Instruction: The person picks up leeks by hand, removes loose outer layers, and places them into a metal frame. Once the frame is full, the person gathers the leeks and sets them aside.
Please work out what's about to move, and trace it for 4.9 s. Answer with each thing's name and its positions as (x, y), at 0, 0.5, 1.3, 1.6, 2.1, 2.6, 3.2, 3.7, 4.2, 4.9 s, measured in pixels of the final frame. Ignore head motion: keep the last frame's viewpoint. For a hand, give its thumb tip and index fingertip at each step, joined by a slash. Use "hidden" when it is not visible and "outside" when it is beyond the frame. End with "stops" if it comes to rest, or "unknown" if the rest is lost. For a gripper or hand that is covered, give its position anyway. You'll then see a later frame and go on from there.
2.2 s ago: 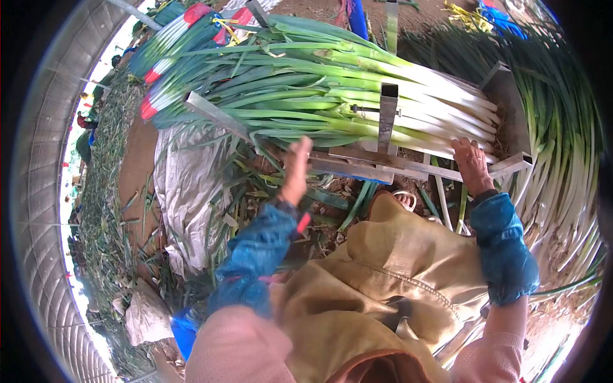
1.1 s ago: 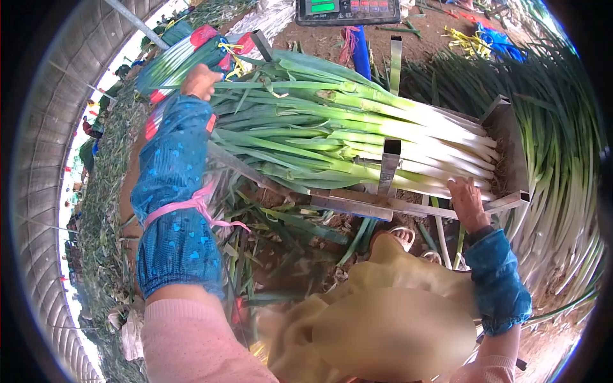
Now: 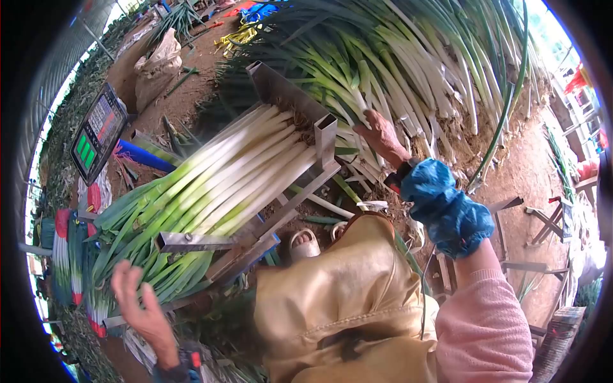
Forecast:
bunch of leeks: (362, 103) (360, 101) (380, 124) (406, 172) (455, 175) (93, 215) (175, 219) (181, 211) (178, 210) (183, 203)
left hand: (141, 287)/(131, 267) (234, 268)/(235, 251) (369, 129)/(377, 132) (382, 131)/(390, 133) (436, 125)/(428, 93) unknown
right hand: (355, 129)/(365, 111) (365, 142)/(373, 135) (426, 195)/(411, 185) (473, 294)/(458, 255) (492, 299)/(498, 264) (250, 141)/(208, 135) (300, 162)/(285, 152) (274, 146)/(284, 137) (320, 56)/(318, 56) (276, 184)/(269, 177)

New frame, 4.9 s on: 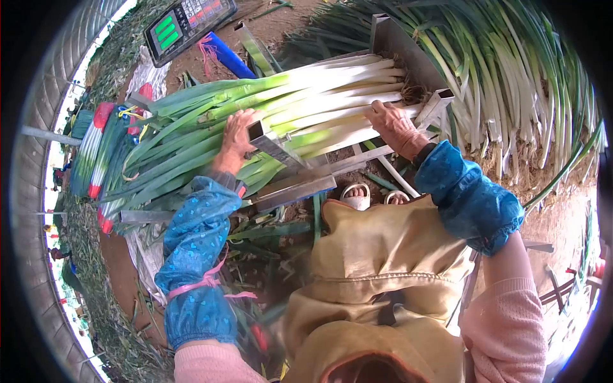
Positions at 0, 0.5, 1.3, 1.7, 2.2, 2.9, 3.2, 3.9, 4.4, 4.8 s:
bunch of leeks: (273, 107) (266, 107) (270, 112) (267, 122) (273, 111) (281, 115) hidden hidden hidden hidden
single leek: hidden hidden hidden hidden hidden hidden hidden (491, 84) (502, 85) (486, 72)
left hand: (262, 134)/(260, 114) (257, 123)/(256, 117) (233, 140)/(234, 127) (248, 167)/(238, 152) (258, 140)/(255, 125) (268, 150)/(271, 130) (278, 153)/(271, 129) (250, 207)/(242, 188) (405, 189)/(411, 157) (487, 160)/(481, 163)
right hand: (374, 125)/(370, 116) (352, 109)/(346, 88) (359, 99)/(359, 87) (374, 118)/(373, 113) (377, 111)/(369, 98) (387, 105)/(383, 92) (388, 123)/(382, 102) (495, 148)/(500, 148) (504, 168)/(496, 164) (490, 154)/(492, 145)

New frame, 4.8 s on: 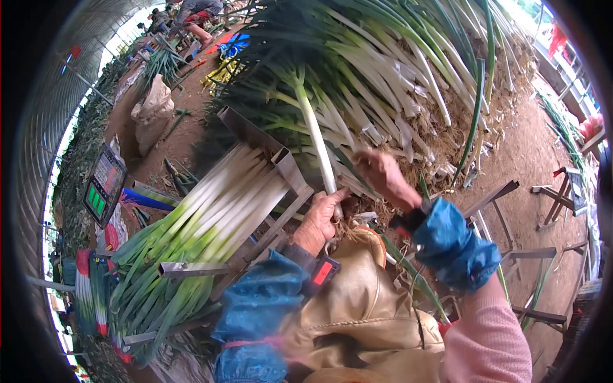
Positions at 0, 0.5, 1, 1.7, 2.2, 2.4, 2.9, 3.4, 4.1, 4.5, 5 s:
single leek: (305, 103) (300, 107) (303, 110) (297, 102) (298, 112) (298, 111) (291, 111) (293, 113) (287, 116) (294, 117) (292, 152)
pair of leeks: hidden hidden hidden (332, 95) (328, 110) (332, 111) (347, 113) (325, 114) (315, 114) (316, 116) (299, 143)
left hand: (347, 186)/(348, 190) (338, 192)/(338, 193) (344, 193)/(342, 192) (346, 183)/(348, 186) (358, 179)/(358, 180) (356, 177)/(356, 176) (342, 183)/(338, 182) (354, 178)/(359, 178) (354, 183)/(354, 172) (366, 197)/(366, 191) (326, 162)/(354, 168)
right hand: (358, 172)/(357, 162) (374, 145)/(372, 143) (385, 169)/(379, 153) (363, 160)/(356, 158) (370, 197)/(356, 185) (379, 186)/(368, 177) (393, 188)/(389, 181) (366, 195)/(358, 188) (380, 220)/(374, 214) (367, 178)/(360, 180) (381, 267)/(384, 243)

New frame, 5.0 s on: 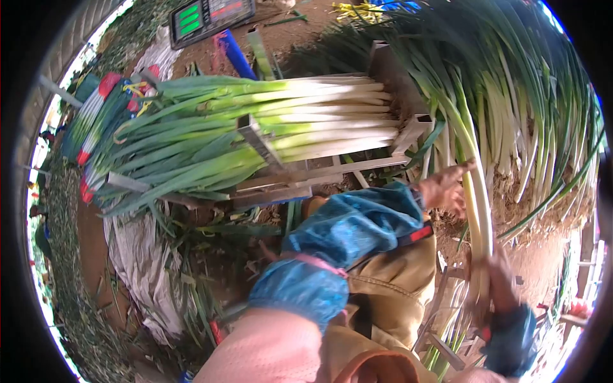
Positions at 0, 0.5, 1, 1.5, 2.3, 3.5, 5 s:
single leek: (458, 129) (483, 154) (135, 49) (244, 117) (285, 107) hidden hidden
pair of leeks: (469, 129) (496, 155) (141, 34) (249, 106) (283, 95) hidden hidden
bunch of leeks: hidden hidden hidden hidden hidden (455, 118) (431, 130)
left hand: (471, 157)/(463, 175) (505, 188)/(508, 172) (83, 57)/(110, 34) (232, 144)/(236, 117) (252, 119)/(252, 104) (250, 119)/(254, 101) (459, 176)/(453, 175)
right hand: (481, 259)/(477, 244) (454, 335)/(478, 306) (353, 70)/(319, 25) (378, 126)/(366, 109) (385, 126)/(377, 107) (463, 164)/(474, 155) (472, 227)/(471, 221)

